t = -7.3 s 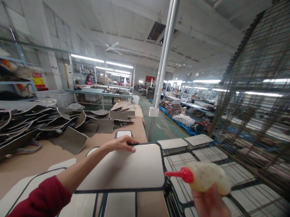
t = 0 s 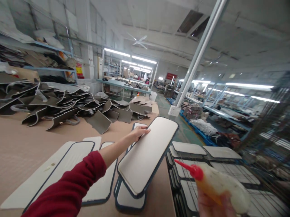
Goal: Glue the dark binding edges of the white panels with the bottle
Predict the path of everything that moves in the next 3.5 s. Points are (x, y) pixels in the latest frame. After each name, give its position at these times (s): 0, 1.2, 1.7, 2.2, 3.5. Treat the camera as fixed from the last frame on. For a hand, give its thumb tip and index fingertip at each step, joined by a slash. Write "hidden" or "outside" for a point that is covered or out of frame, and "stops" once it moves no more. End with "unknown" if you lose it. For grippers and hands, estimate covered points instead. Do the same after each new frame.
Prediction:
glue bottle with red nozzle: (220, 186) (236, 179) (192, 186) hidden (179, 197)
white panel with dark binding: (148, 154) (147, 167) (149, 168) (149, 171) (147, 170)
left hand: (155, 131)/(152, 129) (160, 144)/(159, 140) (161, 146)/(159, 140) (154, 152)/(162, 143) (151, 147)/(155, 138)
right hand: (222, 189)/(219, 180) (236, 182)/(247, 176) (192, 188)/(202, 181) unknown

